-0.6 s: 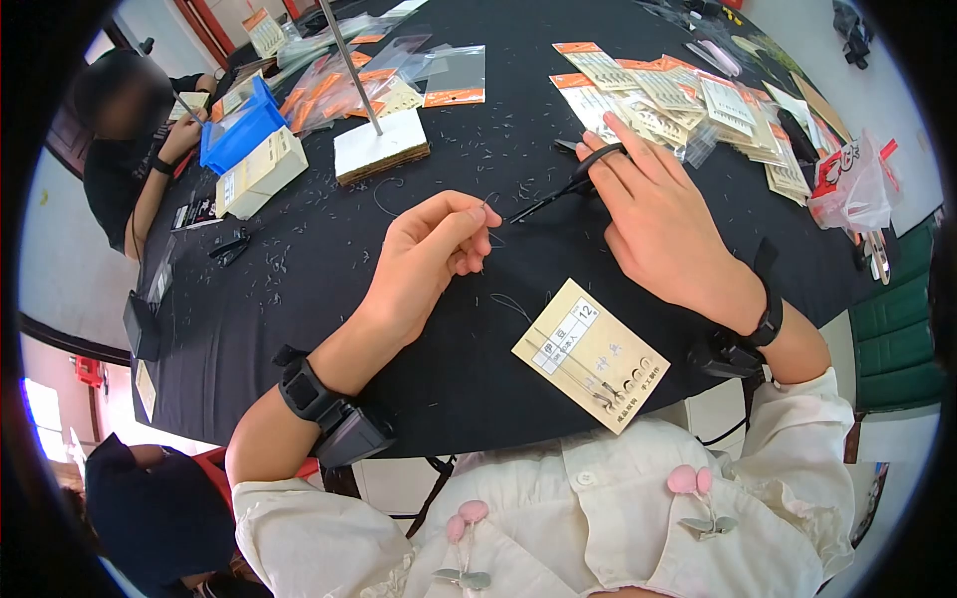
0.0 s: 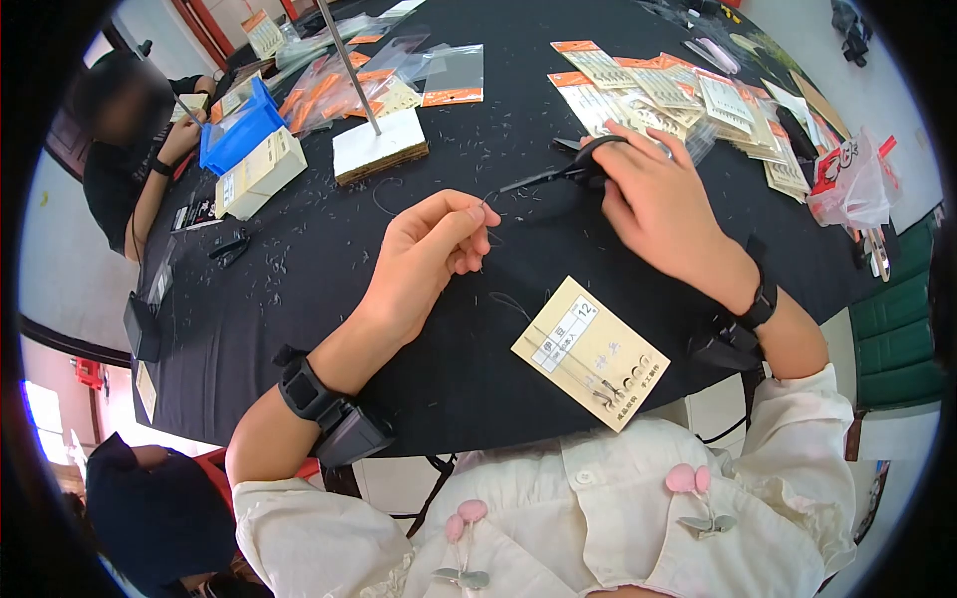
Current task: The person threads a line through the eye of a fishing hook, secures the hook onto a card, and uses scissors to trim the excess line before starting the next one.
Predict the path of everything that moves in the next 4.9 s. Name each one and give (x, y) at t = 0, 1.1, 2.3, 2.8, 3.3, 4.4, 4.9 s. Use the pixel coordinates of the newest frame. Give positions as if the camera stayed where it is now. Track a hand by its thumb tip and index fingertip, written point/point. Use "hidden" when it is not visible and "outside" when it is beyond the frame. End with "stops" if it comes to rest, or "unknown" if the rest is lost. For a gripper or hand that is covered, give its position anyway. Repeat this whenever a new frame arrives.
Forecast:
black scissors: (571, 169) (598, 149) stops
thin fishing line with hook: (493, 227) hidden (513, 87) (498, 240) (574, 249) (601, 254) (605, 252)
left hand: (476, 210)/(489, 222) (613, 127)/(625, 160) outside outside/(518, 13) (566, 144)/(565, 155) (587, 147)/(590, 163) (594, 157)/(599, 169)
right hand: (616, 192)/(601, 157) (587, 245)/(560, 189) (594, 190)/(585, 182) (595, 199)/(586, 182) (612, 162)/(612, 140) (621, 157)/(624, 134) (621, 156)/(626, 136)

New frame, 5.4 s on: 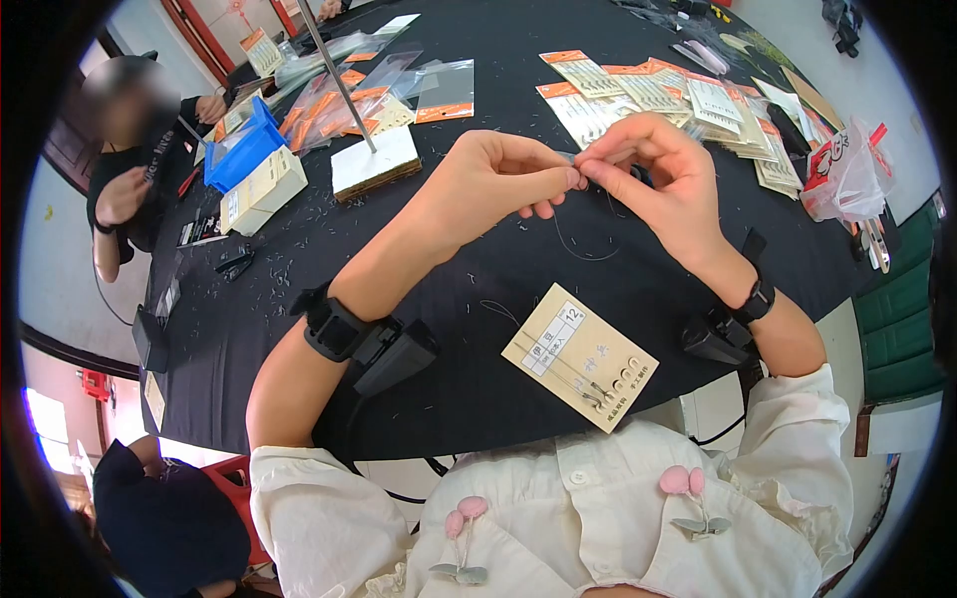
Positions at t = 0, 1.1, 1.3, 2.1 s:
thin fishing line with hook: (585, 256) (570, 254) (571, 258) (564, 248)
left hand: (573, 177)/(576, 183) (556, 191)/(554, 191) (557, 192)/(555, 192) (561, 188)/(561, 186)
right hand: (595, 169)/(597, 151) (580, 193)/(580, 185) (580, 191)/(580, 188) (590, 166)/(584, 160)

